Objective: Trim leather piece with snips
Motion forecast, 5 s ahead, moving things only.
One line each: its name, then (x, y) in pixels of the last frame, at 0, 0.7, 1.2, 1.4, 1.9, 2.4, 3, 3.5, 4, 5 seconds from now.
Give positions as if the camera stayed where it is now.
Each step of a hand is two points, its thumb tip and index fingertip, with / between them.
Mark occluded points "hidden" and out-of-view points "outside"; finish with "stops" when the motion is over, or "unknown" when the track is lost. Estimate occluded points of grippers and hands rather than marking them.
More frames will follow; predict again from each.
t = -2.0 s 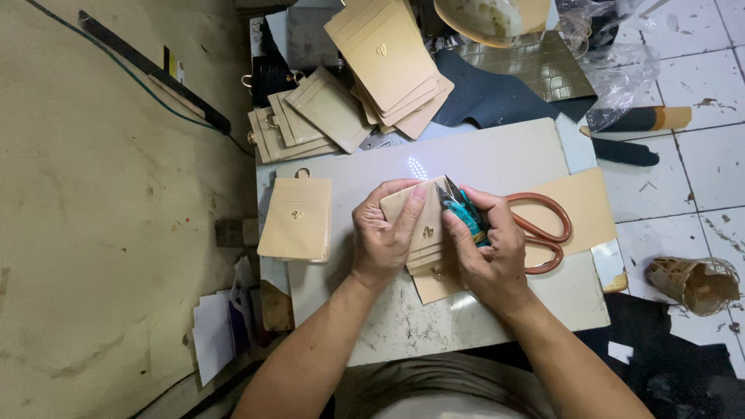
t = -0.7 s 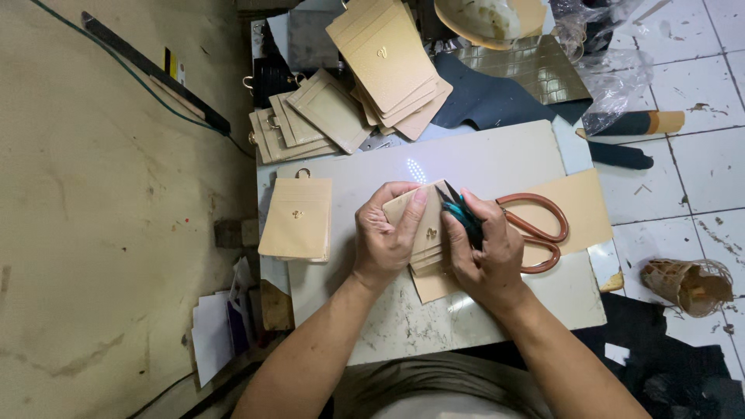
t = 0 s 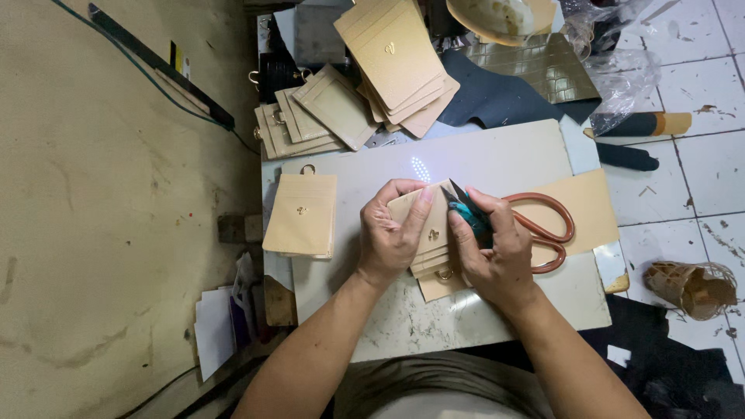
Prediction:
teal thread snips: (470, 215) (470, 214) (495, 204) (472, 214) stops
right hand: (454, 217)/(469, 189) (456, 215)/(469, 187) (482, 202)/(504, 177) (457, 215)/(470, 187) (462, 209)/(474, 182) (456, 212)/(469, 186) (460, 211)/(473, 186) (459, 211)/(469, 186) (461, 211)/(466, 187) (458, 212)/(474, 185)

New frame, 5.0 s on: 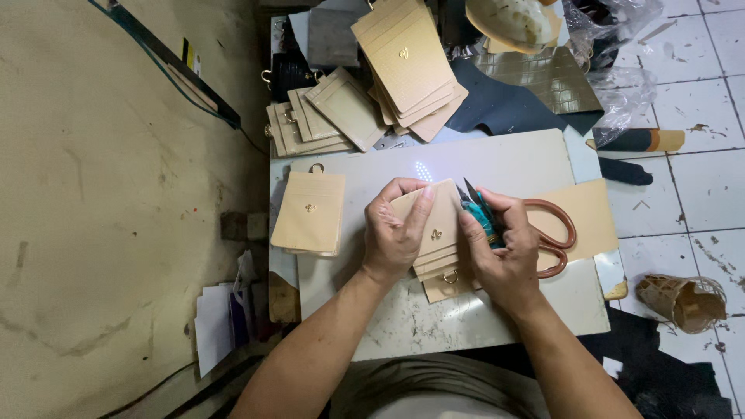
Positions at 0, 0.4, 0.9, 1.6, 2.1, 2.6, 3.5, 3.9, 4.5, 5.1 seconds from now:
beige leather card holder: (432, 230) (434, 232) (436, 232) (438, 232) (440, 215) (478, 207) (484, 206) (480, 207) (479, 206) (467, 206)
teal thread snips: (480, 215) (478, 216) (488, 211) (480, 214) (499, 207) (484, 213) (482, 213) (479, 212) (480, 211) (469, 206)
left hand: (431, 189)/(431, 190) (436, 192)/(434, 193) (435, 192)/(435, 193) (441, 194)/(438, 194) (425, 184)/(416, 178) (455, 199)/(450, 177) (460, 203)/(456, 182) (456, 201)/(452, 180) (453, 202)/(451, 181) (444, 194)/(440, 175)
right hand: (466, 213)/(482, 188) (463, 214)/(476, 188) (475, 207)/(489, 184) (465, 211)/(479, 187) (472, 206)/(504, 176) (464, 215)/(489, 189) (464, 210)/(485, 183) (460, 211)/(482, 184) (458, 208)/(478, 181) (451, 205)/(473, 181)

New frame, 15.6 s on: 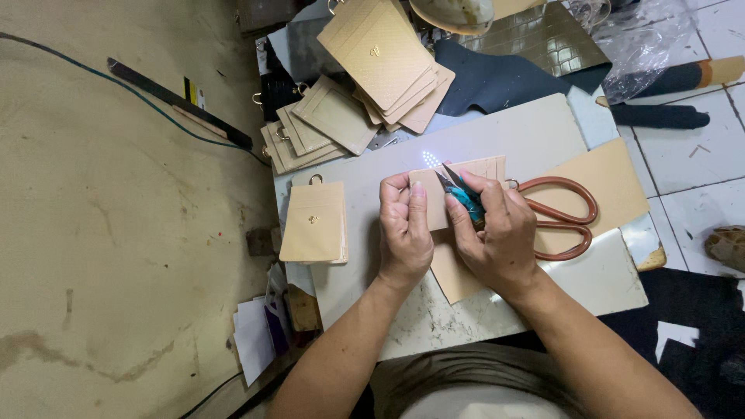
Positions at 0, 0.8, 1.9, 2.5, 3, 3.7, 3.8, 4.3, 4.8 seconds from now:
teal thread snips: (463, 198) (483, 189) (462, 199) (468, 196) (465, 196) (468, 193) (468, 195) (466, 196) (475, 192)
right hand: (446, 197)/(459, 172) (468, 189)/(484, 167) (444, 198)/(457, 173) (451, 195)/(465, 170) (449, 196)/(462, 172) (449, 191)/(465, 167) (452, 194)/(466, 169) (450, 196)/(463, 171) (458, 190)/(476, 167)

